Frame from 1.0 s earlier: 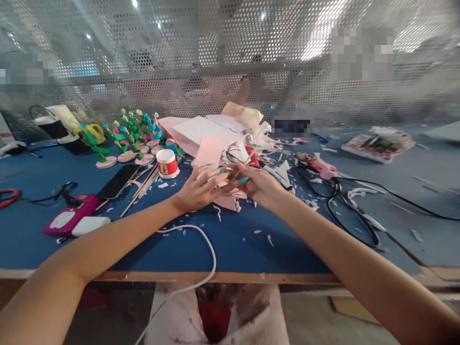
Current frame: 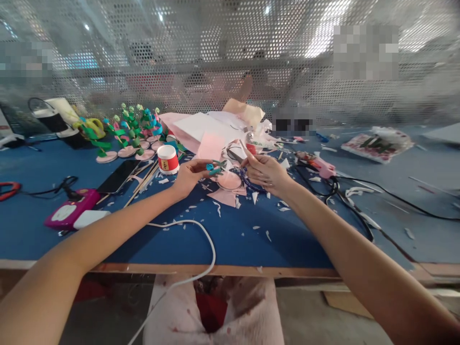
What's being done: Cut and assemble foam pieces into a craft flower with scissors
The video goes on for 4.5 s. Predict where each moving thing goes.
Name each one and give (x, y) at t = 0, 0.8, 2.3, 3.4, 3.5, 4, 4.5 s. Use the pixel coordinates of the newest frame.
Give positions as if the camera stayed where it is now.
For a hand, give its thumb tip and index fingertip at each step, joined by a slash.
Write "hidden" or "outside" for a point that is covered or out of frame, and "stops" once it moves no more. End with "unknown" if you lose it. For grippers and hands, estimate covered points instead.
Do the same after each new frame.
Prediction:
thin wooden stick: (250, 157) (242, 161) (222, 181) stops
small teal foam star: (210, 168) (205, 159) (206, 165) (207, 165) (207, 165) (208, 165) (209, 162)
left hand: (213, 173)/(212, 162) (207, 163)/(209, 157) (210, 169)/(210, 159) (209, 170)/(209, 161) (209, 170)/(209, 161) (208, 169)/(208, 161) (205, 164)/(211, 153)
right hand: (246, 155)/(243, 167) (240, 158)/(234, 170) (218, 182)/(223, 194) (216, 183)/(221, 193) (216, 184)/(221, 193) (215, 184)/(219, 193) (219, 177)/(219, 189)

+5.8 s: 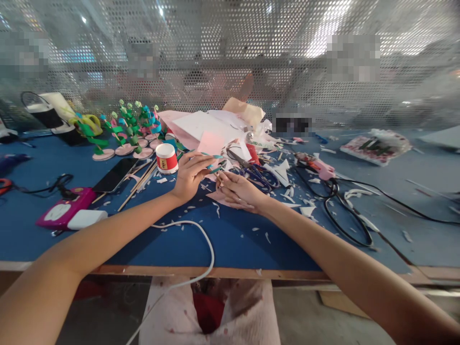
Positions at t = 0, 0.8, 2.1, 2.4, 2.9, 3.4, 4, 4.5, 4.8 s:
thin wooden stick: (224, 180) (224, 181) (224, 182) (224, 182) (224, 177) (218, 175) stops
small teal foam star: hidden (208, 161) (211, 165) (211, 165) (218, 153) (211, 148) stops
left hand: (211, 169)/(218, 160) (220, 170)/(215, 150) (208, 166)/(215, 157) (211, 167)/(214, 151) (217, 167)/(219, 159) (220, 162)/(220, 166) (204, 153)/(219, 157) (207, 153)/(215, 161) (211, 156)/(220, 158)

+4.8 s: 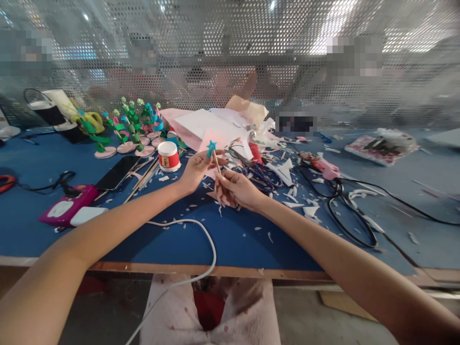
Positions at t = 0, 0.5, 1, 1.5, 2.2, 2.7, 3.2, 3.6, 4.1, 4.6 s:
thin wooden stick: (219, 171) (221, 170) (219, 170) (219, 170) (226, 167) (233, 164) (231, 165) (218, 174) (215, 170) (189, 165)
small teal foam star: (212, 146) (211, 145) (210, 147) (210, 147) (219, 141) (225, 136) (227, 139) (208, 152) (204, 150) (188, 140)
left hand: (214, 154)/(223, 156) (222, 162)/(221, 155) (218, 157)/(214, 143) (219, 157)/(215, 144) (222, 167)/(217, 153) (221, 169)/(218, 159) (216, 164)/(209, 148) (213, 163)/(203, 139) (221, 164)/(219, 171) (193, 157)/(193, 161)
right hand: (218, 176)/(219, 186) (216, 179)/(220, 183) (214, 180)/(219, 184) (214, 180)/(219, 184) (221, 176)/(224, 178) (229, 166)/(226, 174) (226, 167)/(223, 176) (215, 179)/(216, 187) (215, 187)/(216, 184) (232, 170)/(237, 178)

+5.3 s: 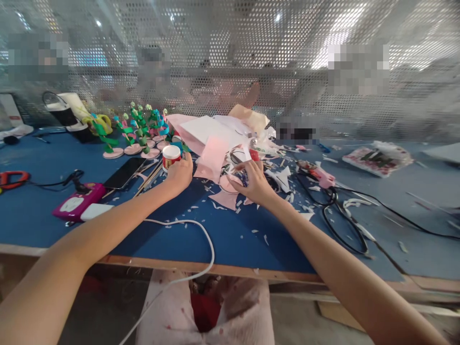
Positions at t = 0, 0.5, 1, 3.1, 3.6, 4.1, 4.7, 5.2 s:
stack of white and pink foam sheets: (209, 132) (209, 132) (209, 132) (215, 126) (218, 122) (222, 110) (218, 123) (219, 121)
small pink foam rectangle: (213, 158) (213, 158) (213, 158) (213, 158) (221, 157) (222, 155) stops
left hand: (191, 170)/(186, 155) (217, 158)/(207, 144) (221, 148)/(210, 131) unknown
right hand: (231, 179)/(235, 172) (231, 177)/(240, 190) (240, 171)/(241, 178) (238, 138)/(245, 126) (217, 144)/(220, 128) (218, 139)/(221, 122) (216, 147)/(226, 132) unknown

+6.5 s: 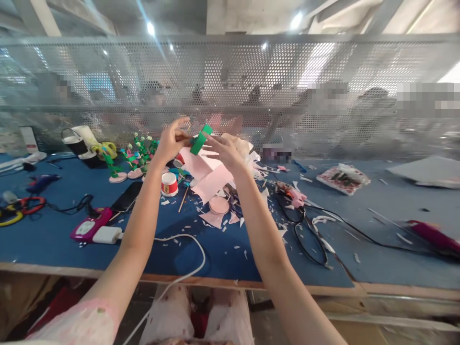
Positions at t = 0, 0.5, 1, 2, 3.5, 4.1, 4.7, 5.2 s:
green strip: (201, 140) (207, 142) (208, 143) (213, 160) (223, 195) (220, 198) (224, 189) (214, 164)
left hand: (191, 142)/(191, 120) (199, 137)/(198, 124) (195, 133)/(192, 123) (213, 162)/(211, 158) (226, 183)/(228, 182) (227, 198)/(227, 196) (225, 197)/(227, 198) (211, 166)/(215, 169)
right hand: (206, 137)/(201, 140) (203, 144)/(210, 143) (221, 132)/(224, 135) (219, 138)/(222, 127) (232, 174)/(232, 184) (233, 172)/(239, 189) (232, 178)/(232, 186) (224, 177)/(222, 185)

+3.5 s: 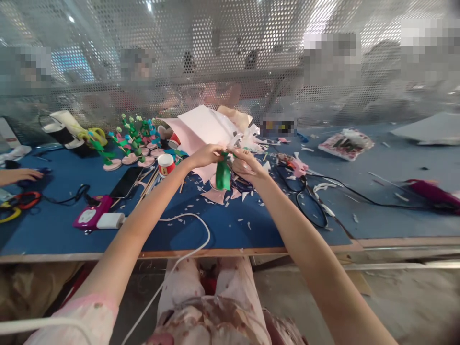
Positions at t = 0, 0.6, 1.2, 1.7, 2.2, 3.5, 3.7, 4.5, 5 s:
green strip: (223, 172) (219, 175) (223, 166) (211, 140) (212, 145) (219, 176) (217, 179) (222, 180) (224, 181)
left hand: (225, 160)/(227, 158) (227, 175)/(227, 173) (225, 174)/(227, 174) (207, 143)/(212, 146) (208, 144)/(210, 142) (221, 162)/(221, 151) (221, 164)/(221, 154) (225, 169)/(228, 164) (224, 167)/(225, 164)
right hand: (231, 149)/(232, 159) (232, 146)/(239, 165) (231, 153)/(231, 162) (223, 153)/(221, 162) (213, 164)/(217, 172) (222, 156)/(223, 159) (224, 158)/(223, 161) (223, 160)/(226, 165) (223, 162)/(227, 168)

